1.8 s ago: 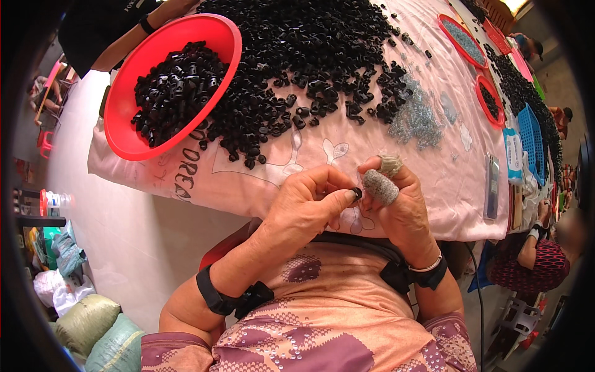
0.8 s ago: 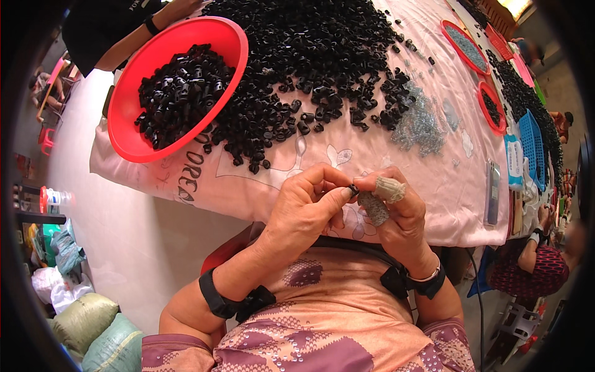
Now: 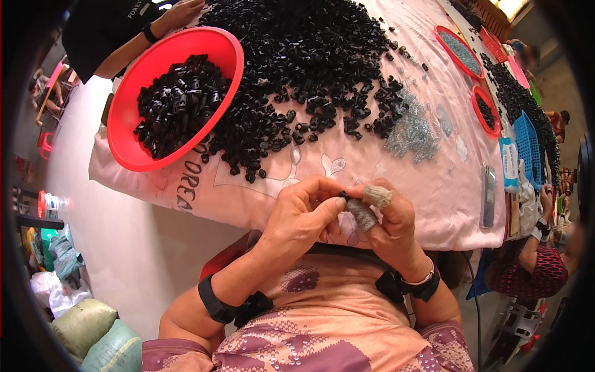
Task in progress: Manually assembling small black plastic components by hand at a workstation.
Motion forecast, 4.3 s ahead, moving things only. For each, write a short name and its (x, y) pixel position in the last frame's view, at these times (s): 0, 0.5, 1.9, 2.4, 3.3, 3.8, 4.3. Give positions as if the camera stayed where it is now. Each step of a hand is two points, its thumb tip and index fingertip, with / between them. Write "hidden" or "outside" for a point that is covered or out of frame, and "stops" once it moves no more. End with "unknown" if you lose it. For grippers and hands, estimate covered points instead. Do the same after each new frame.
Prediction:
small black plastic shell: (343, 196) (340, 193) (334, 188) (336, 190) (337, 193) stops
small black plastic insert: hidden hidden (340, 169) (351, 179) (343, 190) stops
left hand: (343, 199)/(347, 196) (340, 197)/(340, 195) (334, 193)/(334, 190) (337, 193)/(336, 191) (338, 196)/(339, 192) (334, 194)/(341, 191) (330, 195)/(334, 191)
right hand: (360, 209)/(351, 190) (367, 151)/(367, 135) (353, 181)/(347, 162) (356, 193)/(357, 176) (365, 197)/(347, 178) (350, 201)/(342, 182) (339, 214)/(340, 182)

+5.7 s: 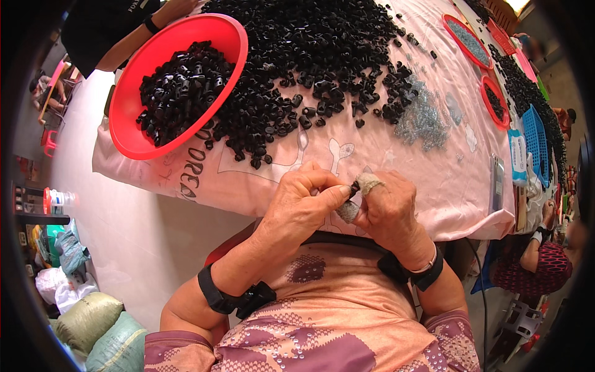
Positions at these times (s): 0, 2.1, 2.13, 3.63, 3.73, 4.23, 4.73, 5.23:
small black plastic shell: (353, 191) (350, 205) (350, 205) (351, 198) (348, 187) hidden hidden hidden
small black plastic insert: (356, 186) (353, 200) (353, 200) (353, 196) hidden hidden hidden hidden
left hand: (346, 192)/(346, 195) (345, 204)/(342, 209) (345, 204)/(342, 210) (351, 203)/(351, 209) (340, 186)/(342, 193) (325, 163)/(332, 168) (330, 170)/(336, 175) (328, 168)/(335, 173)
right hand: (342, 203)/(364, 197) (348, 217)/(365, 202) (348, 218)/(364, 202) (338, 222)/(359, 206) (340, 216)/(358, 201) (346, 186)/(353, 181) (380, 130)/(358, 105) (391, 175)/(382, 152)

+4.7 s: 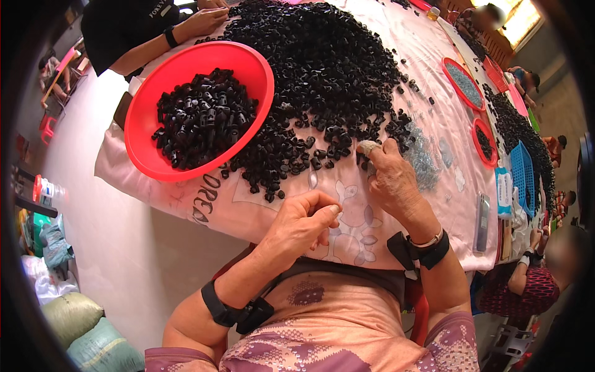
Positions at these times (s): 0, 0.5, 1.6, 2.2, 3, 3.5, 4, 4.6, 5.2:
small black plastic shell: hidden (371, 201) hidden (365, 197) (365, 197) (362, 198) (356, 218) (335, 212) (328, 204)
left hand: (335, 207)/(339, 211) (333, 206)/(338, 210) (327, 202)/(332, 207) (324, 203)/(325, 207) (329, 201)/(331, 206) (332, 203)/(334, 208) (348, 218)/(349, 209) (329, 209)/(330, 209) (322, 201)/(328, 201)
right hand: (379, 172)/(361, 149) (386, 213)/(380, 192) (357, 194)/(361, 191) (437, 173)/(433, 169) (384, 212)/(383, 198) (372, 212)/(371, 195) (359, 226)/(371, 197) (414, 188)/(414, 172) (405, 200)/(405, 188)

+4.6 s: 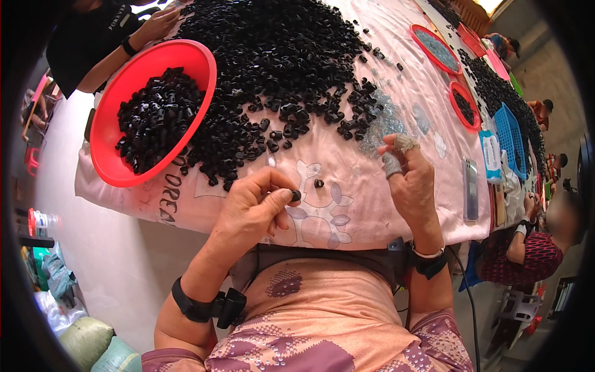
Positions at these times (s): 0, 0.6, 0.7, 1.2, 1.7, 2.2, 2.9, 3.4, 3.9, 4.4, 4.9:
small black plastic shell: (295, 195) (288, 187) (287, 185) (295, 196) (294, 193) (307, 200) (307, 201) (306, 197) stops
tiny metal spring: hidden hidden hidden hidden (342, 189) (323, 198) (317, 196) (313, 195) (313, 193) (312, 196) hidden
left hand: (291, 192)/(294, 192) (283, 185)/(291, 185) (283, 184)/(290, 184) (289, 191)/(301, 186) (289, 184)/(295, 180) (306, 200)/(306, 195) stops
right hand: (388, 159)/(385, 141) (379, 173)/(377, 161) (371, 190)/(369, 179) (354, 204)/(350, 193) (344, 195)/(345, 183) (329, 208)/(328, 189) (326, 210)/(317, 195) (325, 209)/(320, 187) stops

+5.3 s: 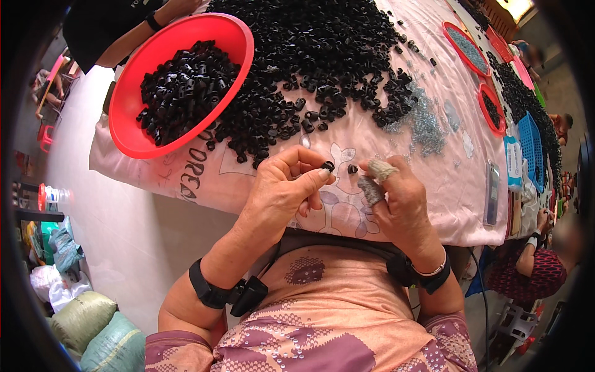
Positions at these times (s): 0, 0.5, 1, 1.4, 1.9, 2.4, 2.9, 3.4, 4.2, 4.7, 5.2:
small black plastic shell: (328, 166) (333, 171) (339, 178) (330, 178) (325, 176) (340, 181) (344, 188) stops
small black plastic insert: (352, 169) (348, 175) (360, 173) (342, 181) (350, 178) (359, 175) (353, 177) (352, 181) (351, 182) stops
left hand: (326, 171)/(325, 166) (332, 176)/(330, 172) (336, 184)/(337, 179) (328, 181)/(328, 176) (323, 177)/(323, 173) (337, 184)/(337, 181) (344, 191)/(345, 188) stops
right hand: (370, 186)/(363, 167) (358, 188)/(354, 171) (358, 188)/(364, 171) (344, 188)/(347, 183) (353, 183)/(355, 171) (365, 177)/(360, 166) (361, 182)/(359, 170) (357, 191)/(359, 176) (357, 192)/(358, 179) (355, 196)/(355, 183) (355, 198)/(356, 183)

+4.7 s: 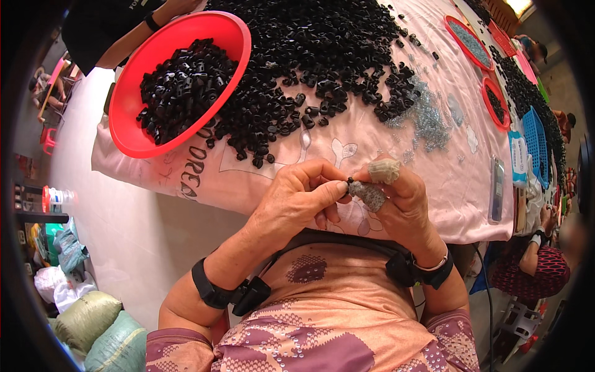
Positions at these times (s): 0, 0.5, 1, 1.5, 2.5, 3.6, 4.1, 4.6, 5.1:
small black plastic shell: (349, 187) (349, 187) (348, 185) (350, 195) (347, 199) (356, 196) (348, 202) (340, 208) (326, 211)
small black plastic insert: (351, 180) (350, 182) (349, 182) (354, 190) (350, 194) hidden hidden hidden hidden
left hand: (344, 183)/(347, 186) (344, 187)/(348, 187) (344, 186)/(344, 187) (345, 189)/(347, 195) (346, 201)/(341, 206) (354, 197)/(344, 207) (353, 197)/(346, 205) (340, 190)/(349, 194) (342, 183)/(347, 196)
right hand: (358, 193)/(357, 179) (357, 194)/(357, 179) (338, 206)/(354, 176) (344, 208)/(364, 194) (343, 215)/(363, 203) (340, 218)/(360, 196) (336, 221)/(361, 203) (388, 157)/(387, 144) (328, 129)/(319, 114)

